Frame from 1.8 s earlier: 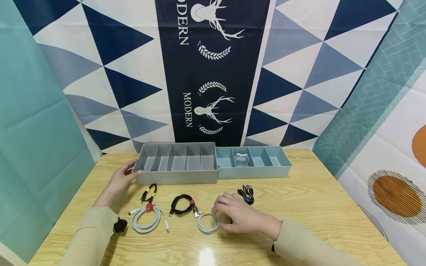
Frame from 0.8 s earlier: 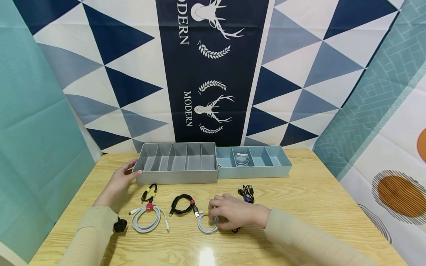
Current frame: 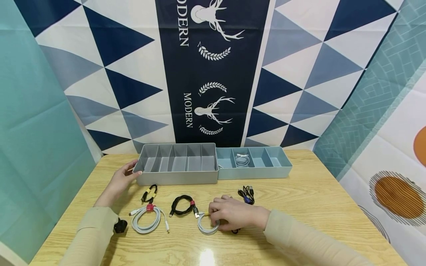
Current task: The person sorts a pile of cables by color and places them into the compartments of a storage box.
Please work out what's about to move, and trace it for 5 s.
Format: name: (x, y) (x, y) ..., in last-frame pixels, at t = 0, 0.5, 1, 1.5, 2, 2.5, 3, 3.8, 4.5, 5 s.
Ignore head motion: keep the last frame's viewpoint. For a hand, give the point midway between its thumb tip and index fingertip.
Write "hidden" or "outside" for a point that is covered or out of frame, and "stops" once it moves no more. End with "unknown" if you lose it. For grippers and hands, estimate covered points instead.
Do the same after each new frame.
coiled white cable with yellow tie: (208, 223) (208, 221) (210, 219) (213, 214) (217, 206) (222, 195) (231, 183) (244, 171) (252, 162) (256, 157)
right hand: (224, 228) (222, 223) (222, 217) (225, 211) (229, 203) (236, 192) (246, 182) (257, 169) (266, 160) (271, 155)

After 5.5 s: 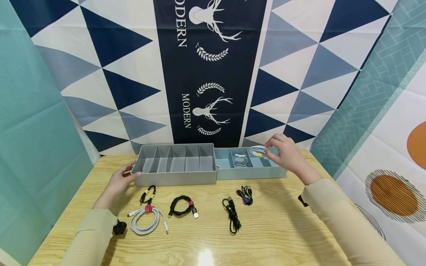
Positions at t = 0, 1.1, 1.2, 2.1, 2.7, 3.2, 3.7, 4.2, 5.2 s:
coiled white cable with yellow tie: (258, 151) (259, 150) (259, 150) (258, 154) (258, 157) (258, 157) (257, 157) (256, 161) (256, 161)

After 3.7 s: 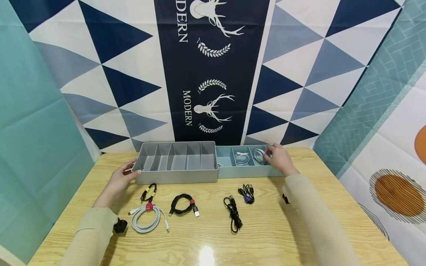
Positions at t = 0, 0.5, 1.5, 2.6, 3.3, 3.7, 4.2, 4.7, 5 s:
right hand: (273, 155) (274, 153) (273, 150) (262, 147) (248, 150) (235, 155) (219, 168) (206, 178) (199, 184)

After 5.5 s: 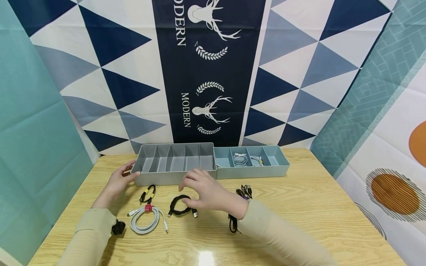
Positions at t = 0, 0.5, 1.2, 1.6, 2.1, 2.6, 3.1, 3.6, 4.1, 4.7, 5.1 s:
coiled white cable with red tie: (145, 219) (145, 219) (145, 219) (145, 219) (145, 219) (144, 219) (145, 220) (150, 222) (152, 223) (153, 218) (158, 215)
right hand: (188, 195) (180, 207) (174, 218) (172, 224) (171, 225) (166, 223) (166, 220) (169, 223) (167, 221) (168, 215) (171, 211)

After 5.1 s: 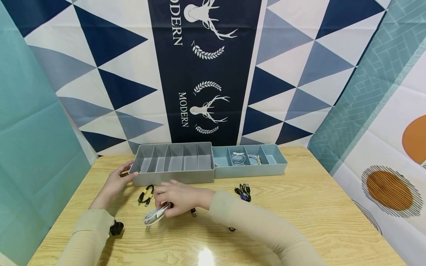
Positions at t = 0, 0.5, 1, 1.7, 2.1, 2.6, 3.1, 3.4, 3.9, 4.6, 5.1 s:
coiled white cable with red tie: (156, 215) (160, 212) (166, 207) (177, 196) (185, 190) (193, 181) (203, 172) (209, 166) (221, 160) (239, 152) (248, 148)
right hand: (170, 211) (174, 206) (176, 200) (187, 189) (195, 182) (205, 173) (215, 163) (223, 159) (235, 153) (253, 146) (263, 142)

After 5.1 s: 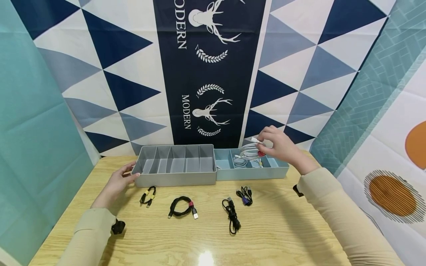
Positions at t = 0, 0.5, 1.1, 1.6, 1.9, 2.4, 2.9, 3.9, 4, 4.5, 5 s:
coiled white cable with red tie: (250, 151) (256, 149) (264, 145) (269, 145) (271, 146) (271, 148) (272, 152) (272, 155) stops
right hand: (265, 145) (270, 143) (278, 140) (283, 140) (285, 141) (285, 143) (286, 146) (284, 150) (284, 151) (284, 154) (282, 156)

